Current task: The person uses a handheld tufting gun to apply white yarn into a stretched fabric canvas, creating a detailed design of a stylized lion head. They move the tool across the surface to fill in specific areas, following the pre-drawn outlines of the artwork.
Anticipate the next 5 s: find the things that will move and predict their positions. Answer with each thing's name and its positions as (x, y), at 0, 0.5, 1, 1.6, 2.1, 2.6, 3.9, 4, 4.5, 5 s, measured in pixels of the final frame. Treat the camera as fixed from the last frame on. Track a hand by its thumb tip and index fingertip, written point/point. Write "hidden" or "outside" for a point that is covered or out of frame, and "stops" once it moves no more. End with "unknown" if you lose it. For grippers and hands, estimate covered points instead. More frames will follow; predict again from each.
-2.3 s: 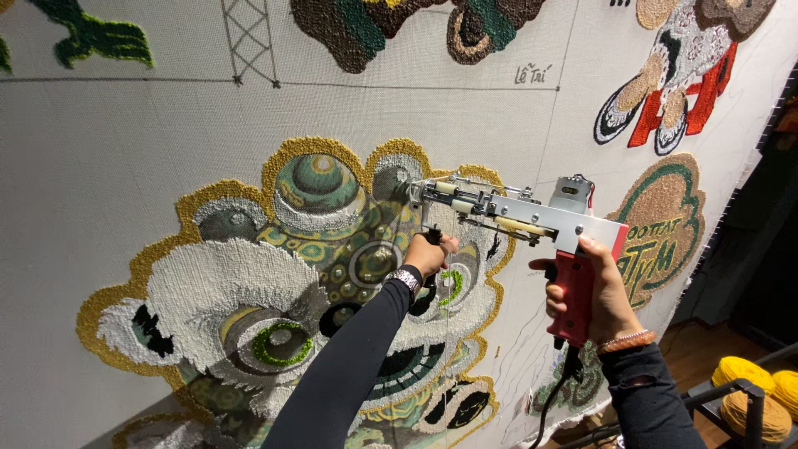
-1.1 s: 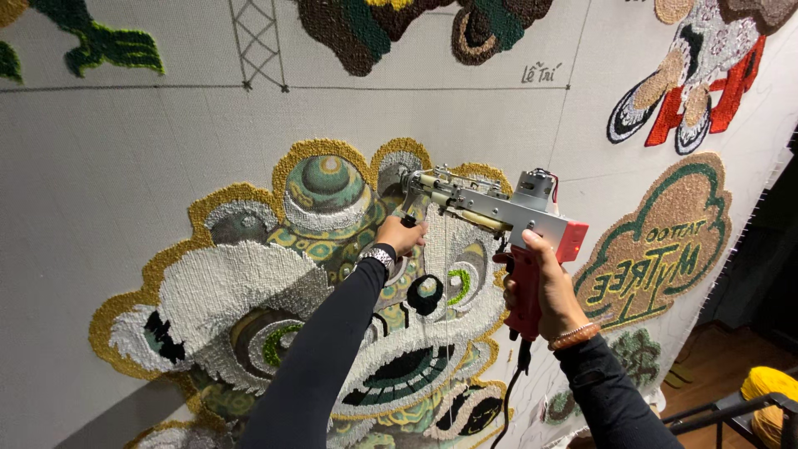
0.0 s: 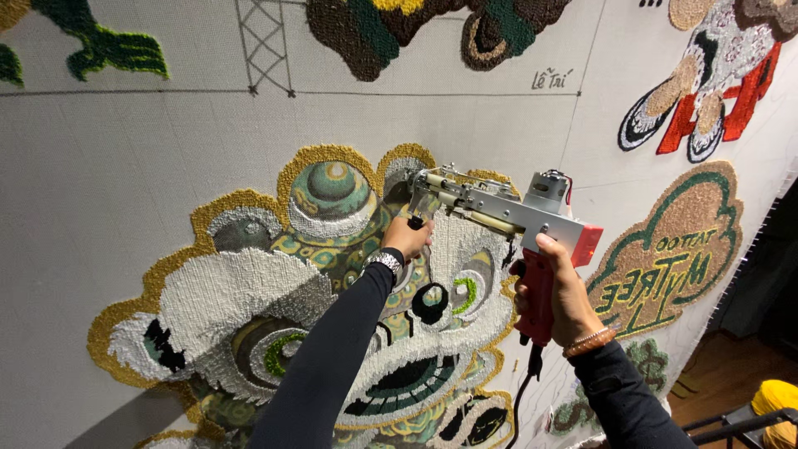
silver and red tufting gun: (519, 216) (529, 217) (574, 230) (560, 232) (550, 226) (513, 220) (507, 216) (507, 215) (552, 220) (586, 240)
white yarn strand: (430, 277) (448, 285) (478, 293) (473, 302) (464, 302) (429, 279) (426, 275) (426, 274) (464, 280) (488, 307)
left hand: (432, 223)/(428, 238) (454, 222)/(452, 227) (484, 235)/(485, 240) (474, 246)/(474, 248) (467, 243)/(466, 246) (428, 226)/(419, 239) (437, 218)/(426, 240) (439, 218)/(427, 240) (480, 231)/(480, 224) (494, 251)/(496, 249)
right hand: (544, 239)/(522, 262) (561, 240)/(521, 265) (632, 256)/(566, 278) (616, 257)/(554, 282) (597, 249)/(543, 276) (536, 245)/(506, 268) (525, 244)/(513, 264) (525, 248)/(514, 267) (597, 247)/(550, 262) (659, 265)/(589, 289)

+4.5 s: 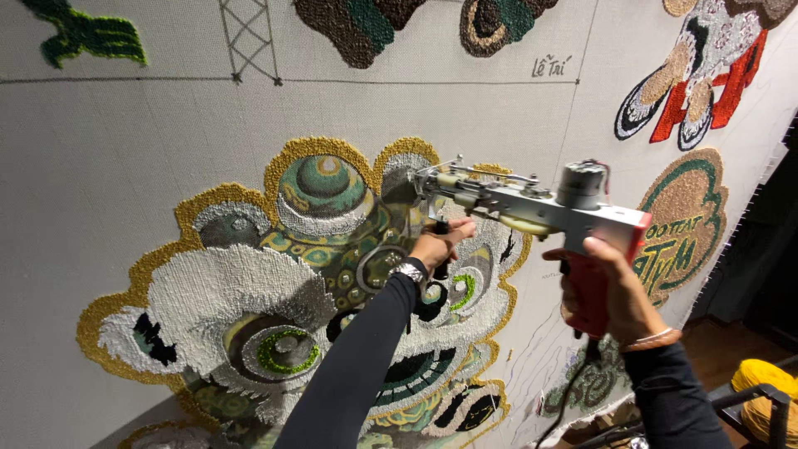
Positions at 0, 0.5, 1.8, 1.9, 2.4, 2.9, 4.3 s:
silver and red tufting gun: (546, 215) (581, 235) (423, 233) (434, 247) (411, 279) (462, 253) (561, 232)
white yarn strand: (459, 277) (483, 303) (412, 332) (410, 331) (386, 379) (399, 367) (460, 320)
left hand: (475, 227)/(475, 220) (488, 247)/(491, 245) (356, 267)/(365, 264) (364, 282)/(372, 280) (341, 299)/(349, 297) (380, 277)/(386, 281) (471, 247)/(457, 261)
right hand: (590, 242)/(544, 258) (653, 259)/(583, 283) (637, 303)/(641, 327) (637, 210)/(626, 210) (548, 202)/(544, 206) (523, 288)/(482, 292) (591, 265)/(582, 281)

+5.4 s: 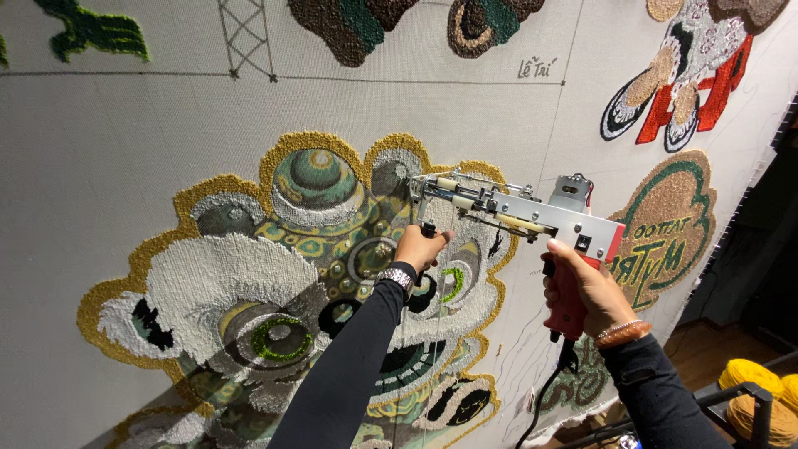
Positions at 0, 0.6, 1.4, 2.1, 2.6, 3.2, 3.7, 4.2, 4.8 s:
silver and red tufting gun: (534, 217) (507, 210) (488, 213) (491, 208) (484, 206) (479, 215) (485, 216) (563, 213) (571, 222)
white yarn strand: (443, 299) (422, 288) (404, 277) (403, 272) (406, 271) (414, 274) (414, 277) (472, 289) (468, 306)
left hand: (451, 233)/(437, 248) (428, 224)/(415, 240) (400, 219)/(391, 220) (401, 215)/(390, 216) (404, 218)/(399, 220) (414, 215)/(408, 223) (420, 214)/(412, 226) (470, 224)/(476, 233) (466, 241)/(474, 232)
right hand: (553, 245)/(550, 261) (516, 243)/(519, 253) (485, 250)/(483, 264) (488, 244)/(484, 262) (487, 253)/(501, 276) (494, 259)/(503, 234) (502, 260)/(511, 232) (589, 253)/(571, 235) (602, 267)/(563, 260)

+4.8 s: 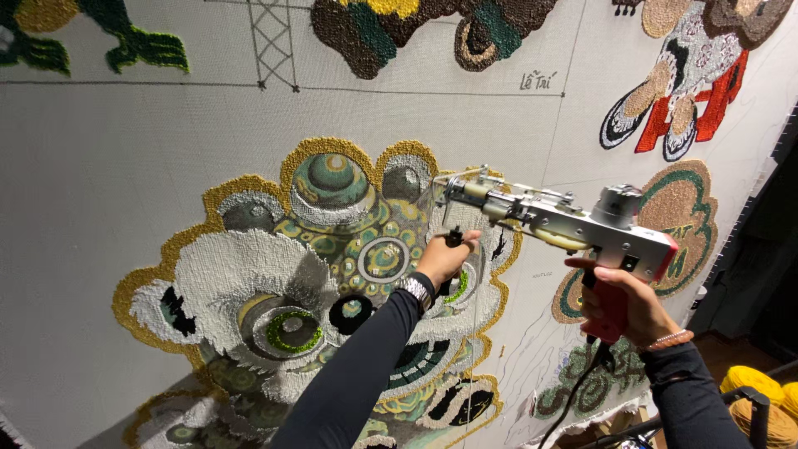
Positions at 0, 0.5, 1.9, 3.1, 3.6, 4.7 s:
silver and red tufting gun: (574, 227) (533, 248) (462, 313) (440, 441) (418, 448) (389, 425)
white yarn strand: (474, 306) (444, 328) (394, 420) outside outside outside
left hand: (473, 243)/(481, 236) (450, 262)/(449, 271) (394, 345)/(393, 355) outside outside outside
right hand: (601, 271)/(566, 263) (583, 265)/(536, 285) (514, 321)/(491, 347) outside outside outside

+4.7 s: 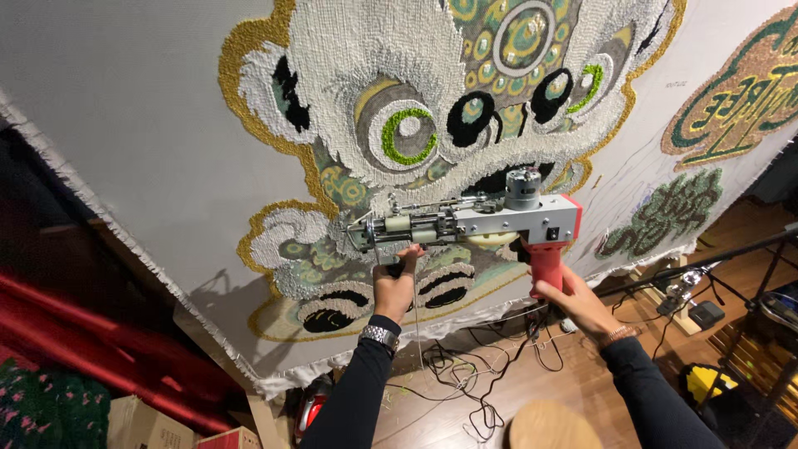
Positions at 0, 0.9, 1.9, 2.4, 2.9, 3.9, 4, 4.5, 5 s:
silver and red tufting gun: (489, 224) (486, 220) (509, 268) (485, 243) (460, 237) (464, 247) (464, 251) (488, 258) (496, 269)
white yarn strand: (415, 318) (433, 316) (442, 327) (425, 317) (405, 315) (441, 332) (434, 331) (432, 338) (434, 342)
left hand: (415, 250)/(420, 249) (421, 245)/(430, 247) (445, 269)/(446, 282) (426, 259)/(426, 265) (406, 262)/(406, 258) (430, 282)/(426, 279) (427, 284)/(424, 281) (442, 283)/(441, 284) (443, 287)/(436, 293)
right hand: (542, 281)/(536, 266) (573, 433)/(568, 434) (571, 389)/(552, 392) (562, 258)/(539, 251) (497, 252)/(495, 253) (497, 252)/(491, 262) (498, 258)/(493, 266) (535, 267)/(514, 280) (542, 282)/(528, 296)

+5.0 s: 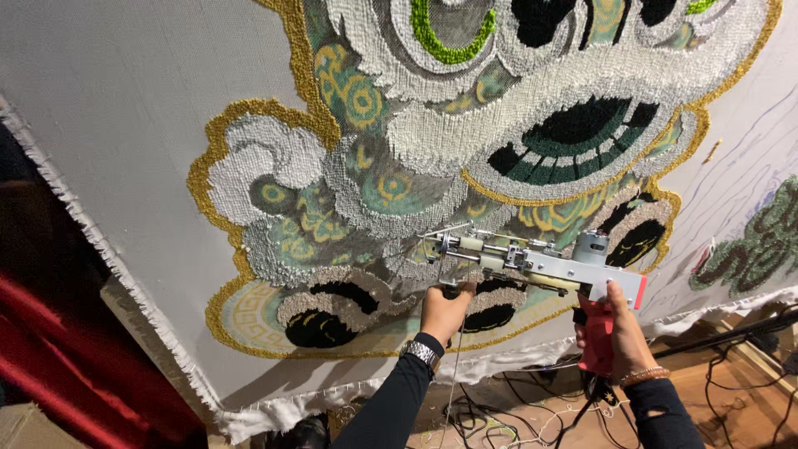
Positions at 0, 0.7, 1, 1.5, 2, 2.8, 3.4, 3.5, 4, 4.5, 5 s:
silver and red tufting gun: (546, 266) (545, 272) (544, 271) (528, 269) (530, 271) (528, 265) (530, 267) (529, 268) (526, 269) (512, 263) (470, 265)
white yarn strand: (456, 362) (450, 365) (450, 367) (436, 362) (441, 364) (436, 359) (439, 367) (438, 368) (435, 368) (429, 358) (421, 345)
left hand: (472, 288)/(463, 296) (463, 291)/(456, 297) (457, 286)/(458, 291) (449, 285)/(448, 288) (449, 286)/(447, 292) (448, 282)/(445, 288) (447, 285)/(446, 295) (447, 287)/(446, 297) (439, 288)/(437, 294) (431, 277)/(424, 281) (410, 259)/(400, 271)
right hand: (614, 284)/(590, 308) (586, 312)/(572, 322) (570, 314)/(566, 323) (552, 311)/(554, 322) (551, 311)/(552, 324) (553, 302)/(549, 314) (559, 307)/(557, 316) (556, 308)/(555, 319) (550, 308)/(550, 319) (529, 304)/(533, 315) (472, 314)/(487, 300)

